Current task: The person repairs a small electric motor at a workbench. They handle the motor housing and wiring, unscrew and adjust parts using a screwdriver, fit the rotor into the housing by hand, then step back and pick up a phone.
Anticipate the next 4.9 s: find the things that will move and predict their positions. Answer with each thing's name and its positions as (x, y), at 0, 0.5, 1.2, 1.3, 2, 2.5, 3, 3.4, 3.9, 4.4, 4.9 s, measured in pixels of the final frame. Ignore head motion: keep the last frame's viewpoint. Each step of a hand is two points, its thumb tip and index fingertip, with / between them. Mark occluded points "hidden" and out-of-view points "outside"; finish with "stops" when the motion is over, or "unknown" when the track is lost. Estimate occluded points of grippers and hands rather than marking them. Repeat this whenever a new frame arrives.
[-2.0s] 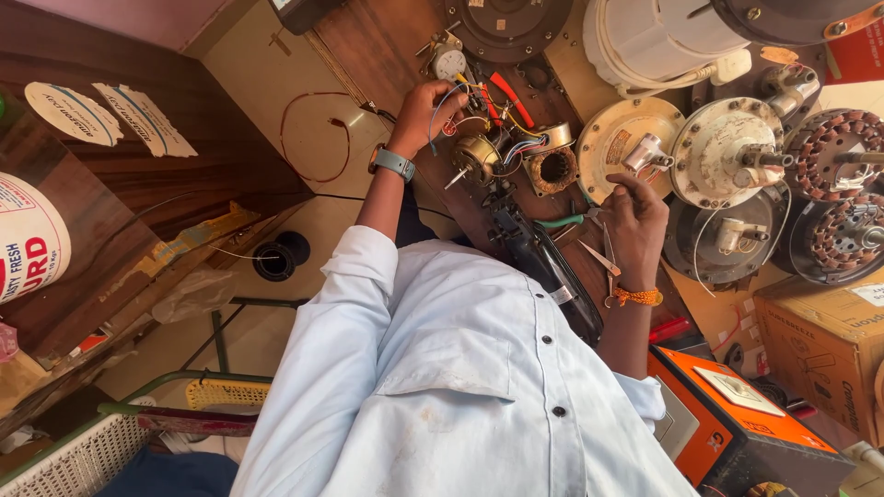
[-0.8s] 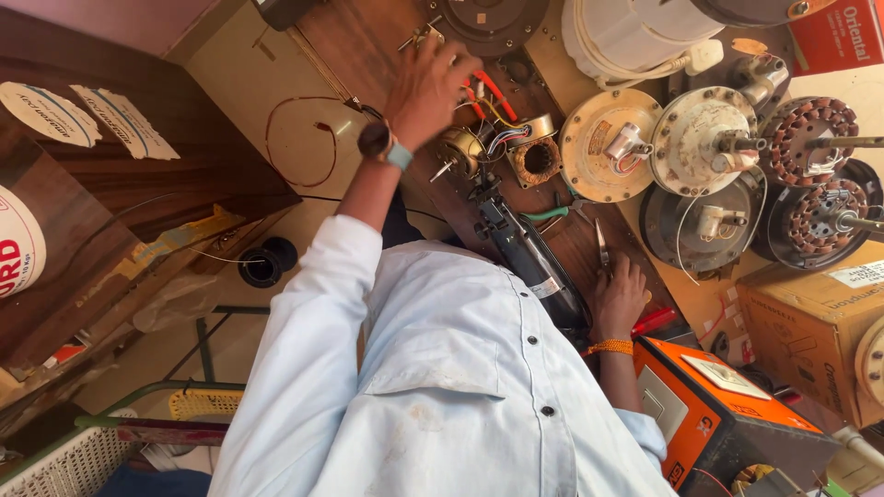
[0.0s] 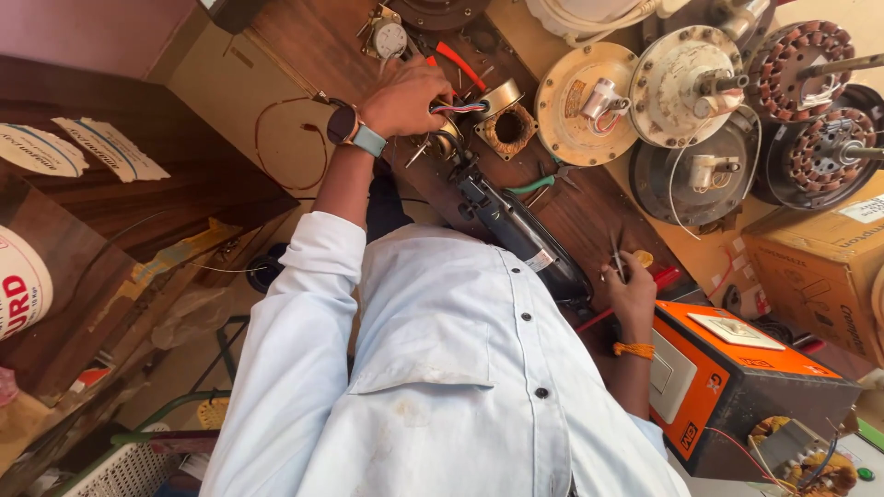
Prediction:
steel scissors: (617, 260) (650, 210) (619, 200) (601, 197) (482, 117) (470, 104) (463, 106) (464, 102) (462, 103) (466, 107) (472, 107)
small round motor with wiring: (389, 39) (393, 34) (394, 29) (394, 29) (395, 34) (387, 33) (394, 93) stops
left hand: (442, 124)/(443, 107) (449, 103)/(440, 90) (445, 57)/(442, 40) (466, 101)/(463, 64) (457, 93)/(447, 71) (458, 100)/(456, 88) (452, 101)/(447, 85) (452, 92)/(446, 89) (451, 94)/(448, 93) (455, 97)/(450, 96) (458, 102)/(458, 93)
right hand: (607, 265)/(618, 254) (634, 223)/(637, 193) (608, 227)/(613, 188) (591, 224)/(585, 191) (499, 155)/(489, 123) (479, 139)/(477, 96) (491, 153)/(473, 96) (478, 133)/(470, 88) (476, 129)/(469, 89) (494, 156)/(476, 96) (474, 143)/(472, 111)

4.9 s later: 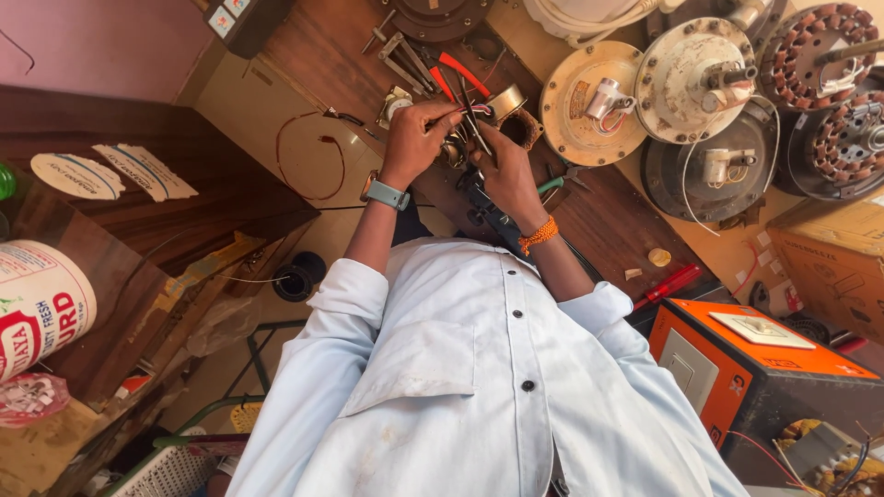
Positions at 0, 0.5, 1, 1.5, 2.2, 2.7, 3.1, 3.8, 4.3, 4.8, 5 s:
steel scissors: (471, 120) (465, 122) (590, 240) (604, 245) stops
copper-wound stator: (518, 130) (518, 130) (518, 130) (501, 150) (450, 125) (574, 177) (607, 292) (597, 492) (776, 494) hidden hidden
round metal motor cover: (506, 101) (506, 101) (506, 101) (506, 101) (463, 108) (466, 112) (419, 56) (498, 79) (516, 195) (588, 238) (591, 233)
left hand: (460, 115)/(459, 107) (445, 119)/(447, 111) (423, 138)/(422, 131) (418, 131)/(415, 121) (460, 114)/(487, 51) (474, 145)/(509, 101) outside/(414, 11) (473, 16)/(507, 57) (463, 127)/(498, 149) (546, 183)/(564, 201) (545, 178)/(570, 198)
right hand: (478, 154)/(474, 123) (471, 150)/(466, 113) (589, 249)/(597, 232) (484, 169)/(518, 119) (463, 157)/(508, 101) (549, 203)/(609, 160) (603, 307)/(597, 266) (565, 425)/(584, 453) (748, 457)/(752, 485) (671, 457)/(674, 458) (592, 401)/(596, 396)

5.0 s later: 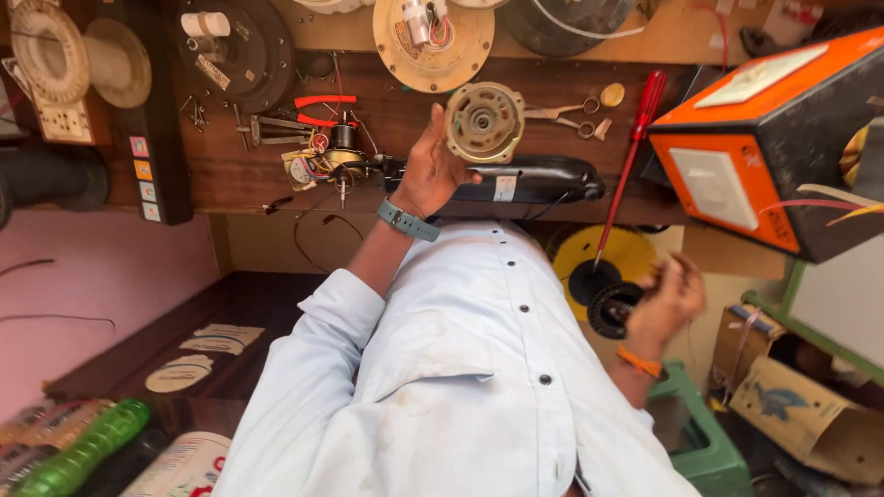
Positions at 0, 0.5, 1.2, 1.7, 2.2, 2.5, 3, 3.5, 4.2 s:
round metal motor cover: (485, 121) (468, 114) (512, 119) (347, 156) (311, 182) (325, 172) (305, 148) (386, 124) (377, 138)
long red screwdriver: (627, 163) (627, 163) (627, 163) (627, 163) (621, 200) (633, 81) (676, 115) (610, 150) (436, 243)
left hand: (434, 107)/(479, 103) (417, 106)/(462, 101) (432, 148)/(436, 108) (285, 165)/(332, 117) (252, 198)/(283, 144) (262, 190)/(292, 142) (237, 164)/(263, 118) (319, 116)/(341, 96) (315, 135)/(341, 113)
right hand: (678, 260)/(678, 253) (573, 151)/(563, 139) (528, 113)/(518, 112) (623, 85)/(631, 72) (646, 76)/(707, 32) (638, 68)/(685, 24) (710, 34)/outside unknown

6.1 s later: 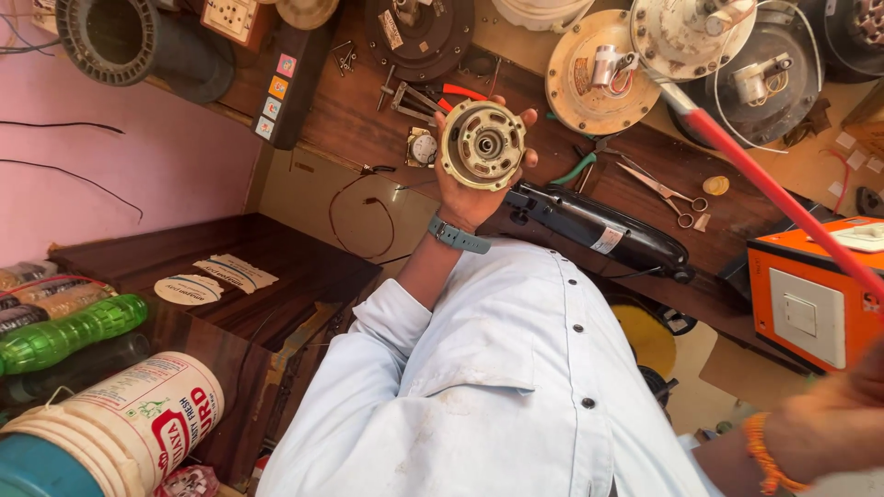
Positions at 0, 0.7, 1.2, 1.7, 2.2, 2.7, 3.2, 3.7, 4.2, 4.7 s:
round metal motor cover: (483, 144) (494, 140) (503, 148) (528, 167) (538, 172) (605, 179) (712, 187) (746, 190) (753, 192) (753, 192)
long red screwdriver: hidden (761, 259) (751, 218) (760, 212) (763, 203) (725, 228) stops
black fan stand: (594, 231) (594, 231) (594, 231) (594, 231) (594, 231) (594, 231) (594, 231) (594, 231) (572, 227) (582, 230)
motor housing with rotor: (475, 155) (475, 155) (475, 155) (475, 155) (475, 155) (475, 155) (475, 155) (475, 155) (478, 153) (491, 128)
left hand: (436, 112)/(500, 99) (449, 116)/(511, 104) (457, 120)/(528, 111) (485, 137)/(536, 114) (505, 138)/(548, 119) (609, 160)/(610, 135) (687, 201)/(686, 160) (434, 175)/(439, 180) (471, 171)/(482, 174) (475, 147)/(491, 140)

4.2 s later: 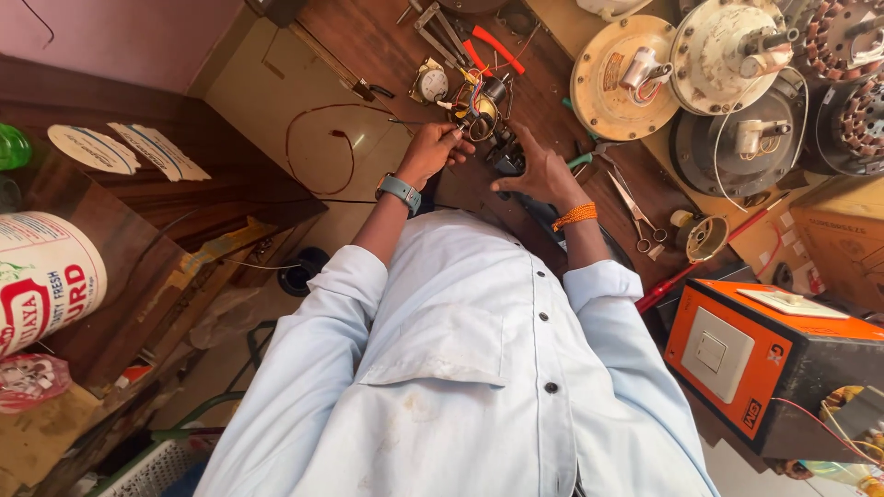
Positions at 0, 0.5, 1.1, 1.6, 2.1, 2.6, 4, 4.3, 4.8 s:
black fan stand: (550, 214) (568, 213) (582, 230) (569, 238) (563, 235) (555, 235) (594, 243) (595, 245) (602, 244)
motor housing with rotor: (478, 113) (506, 89) (541, 120) (517, 121) (505, 128) (506, 121) stops
small round motor with wiring: (432, 84) (432, 84) (432, 84) (432, 84) (432, 84) (453, 74) (449, 76) stops
left hand: (462, 131)/(471, 139) (480, 104)/(496, 104) (505, 135)/(523, 137) (497, 145)/(504, 137) (495, 149)/(497, 149) (488, 124)/(490, 107) (399, 42)/(404, 36) (380, 89)/(380, 83) (452, 118)/(450, 118)
right hand: (490, 186)/(512, 119) (531, 177)/(554, 101) (555, 205)/(573, 138) (537, 203)/(559, 139) (521, 206)/(549, 145) (512, 204)/(540, 140) (517, 196)/(552, 148) (523, 195)/(559, 148) (526, 203)/(563, 150)

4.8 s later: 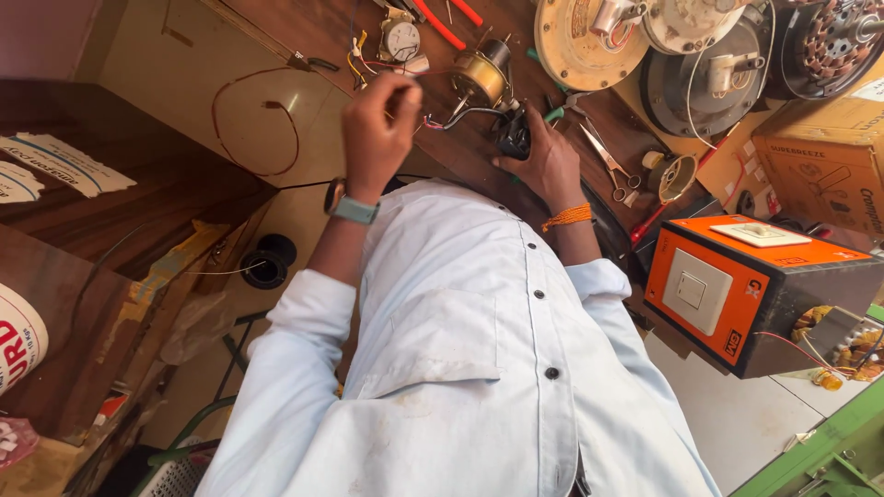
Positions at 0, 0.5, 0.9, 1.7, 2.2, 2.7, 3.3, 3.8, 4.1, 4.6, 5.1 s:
black fan stand: (594, 214) (589, 209) (586, 218) (555, 220) (554, 217) (553, 218) (543, 227) (531, 218) (529, 214) (534, 225) (520, 220)
motor housing with rotor: (479, 76) (486, 69) (474, 80) (483, 97) (454, 90) (469, 78) (474, 72) (473, 62) (470, 59) (452, 79) (440, 79)
left hand: (413, 88)/(410, 87) (518, 77)/(480, 25) (483, 98)/(463, 74) (472, 91)/(470, 36) (460, 78)/(466, 59) (487, 54)/(487, 49) (456, 22)/(482, 27) (480, 54)/(467, 5) (456, 85)/(438, 14) (429, 142)/(419, 125) (467, 120)/(477, 118)
right hand: (499, 165)/(532, 102) (506, 173)/(533, 113) (501, 172)/(537, 116) (501, 199)/(530, 149) (485, 191)/(518, 140) (488, 186)/(530, 139) (486, 193)/(537, 128) (496, 182)/(539, 125) (495, 181)/(545, 126) (492, 183)/(533, 135) (576, 183)/(589, 164)

